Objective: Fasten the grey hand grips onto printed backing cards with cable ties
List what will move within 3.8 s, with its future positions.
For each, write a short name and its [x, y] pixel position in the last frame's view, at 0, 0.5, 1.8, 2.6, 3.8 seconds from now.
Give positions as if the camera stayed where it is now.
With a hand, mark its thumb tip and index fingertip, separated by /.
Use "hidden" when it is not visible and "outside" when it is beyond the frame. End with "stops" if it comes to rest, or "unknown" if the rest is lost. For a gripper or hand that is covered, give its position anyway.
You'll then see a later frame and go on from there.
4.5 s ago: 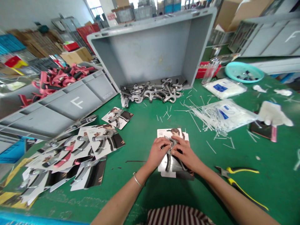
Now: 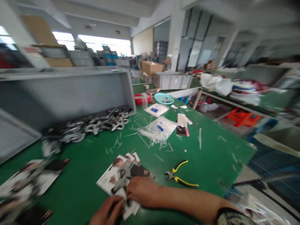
grey hand grip: [124, 180] [121, 184] [125, 173] [125, 182] [83, 178]
printed backing card: [123, 184] [124, 183] [132, 177] [130, 182] [89, 178]
yellow-handled cutting pliers: [177, 176] [177, 176] [176, 174] [142, 174] [119, 200]
right hand: [127, 198]/[129, 197] [127, 194]/[128, 195] [182, 183]/[174, 163] [149, 175]/[140, 165] [117, 213]/[116, 198]

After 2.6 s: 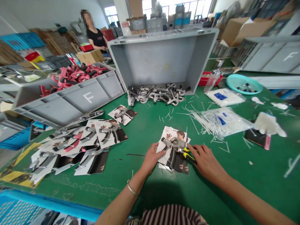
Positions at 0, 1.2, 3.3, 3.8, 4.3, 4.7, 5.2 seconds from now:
grey hand grip: [172, 150] [151, 129] hidden hidden hidden hidden hidden
printed backing card: [172, 152] [151, 131] [92, 128] stops
yellow-handled cutting pliers: [187, 153] [165, 158] hidden hidden [206, 157] stops
left hand: [167, 151]/[162, 145] [150, 140]/[146, 138] [129, 87]/[128, 92] unknown
right hand: [194, 158]/[188, 145] [165, 166]/[164, 155] unknown

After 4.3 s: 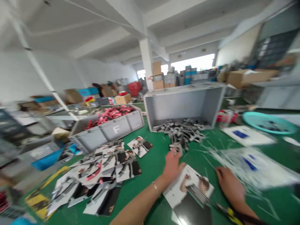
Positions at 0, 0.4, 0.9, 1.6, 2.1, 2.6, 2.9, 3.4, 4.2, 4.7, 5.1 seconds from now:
printed backing card: [191, 200] [191, 200] [191, 198] [186, 192] [188, 187] [190, 202] [189, 203] [187, 202] [188, 209] stops
white cable tie: hidden hidden [219, 159] [198, 206] [200, 195] [213, 199] [203, 200] [193, 191] [192, 202] stops
left hand: [185, 167]/[182, 154] [180, 191]/[175, 183] [173, 183]/[175, 180] [194, 214]/[196, 223] [186, 186]/[184, 182] [186, 203]/[184, 190] [185, 199]/[184, 190] [183, 206]/[184, 204] [185, 214]/[188, 207] [184, 216]/[185, 211] [183, 217]/[185, 213]
right hand: [217, 170]/[214, 173] [220, 173]/[219, 172] [222, 164]/[219, 164] [197, 207]/[199, 215] [195, 196]/[194, 197] [202, 194]/[200, 193] [195, 197]/[194, 197] [187, 195]/[187, 200] [193, 204]/[189, 204] stops

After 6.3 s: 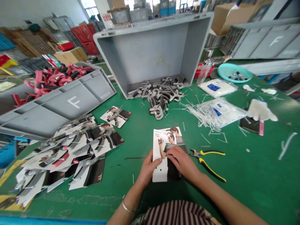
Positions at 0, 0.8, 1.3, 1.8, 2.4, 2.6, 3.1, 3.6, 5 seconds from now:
printed backing card: [166, 156] [163, 147] [164, 164] [168, 172] [171, 172] [172, 174] [186, 187] [179, 150] hidden
white cable tie: hidden hidden [180, 112] [175, 146] [165, 141] [167, 148] hidden hidden hidden
left hand: [163, 158]/[160, 148] [157, 151]/[158, 145] [151, 146]/[152, 145] [157, 146]/[158, 149] [164, 142]/[165, 146] [158, 147]/[164, 151] [167, 181]/[169, 183] [164, 148]/[166, 147] unknown
right hand: [169, 155]/[167, 157] [179, 108]/[180, 107] [180, 111]/[179, 113] [177, 148]/[179, 152] [170, 146]/[170, 148] [171, 152]/[171, 154] [180, 178]/[172, 169] [165, 130]/[163, 131] unknown

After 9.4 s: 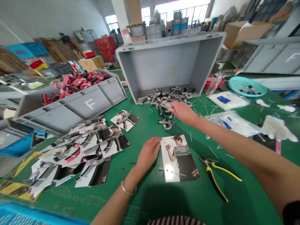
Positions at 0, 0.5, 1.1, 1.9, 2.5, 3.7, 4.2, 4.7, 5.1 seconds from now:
printed backing card: [179, 159] [180, 162] [177, 163] [177, 162] [177, 162] [175, 155] stops
grey hand grip: [169, 108] [173, 148] [175, 160] [177, 161] [177, 161] [175, 156] [174, 155] stops
white cable tie: [172, 172] [172, 172] [172, 172] [172, 172] [172, 172] hidden [173, 170] [173, 165] [174, 165]
left hand: [162, 146]/[165, 141] [165, 149]/[167, 145] [170, 146]/[173, 143] [176, 153]/[178, 153] [176, 155]/[179, 153] [182, 174]/[173, 162] [167, 169]/[170, 167] [171, 166]/[173, 165] [172, 166]/[173, 166]
right hand: [170, 111]/[171, 109] [177, 141]/[172, 138] [182, 167]/[179, 165] [179, 158]/[179, 161] [179, 159]/[179, 162] [183, 160]/[181, 160] [178, 169]/[176, 171] [175, 165]/[176, 166] [176, 166]/[177, 169]

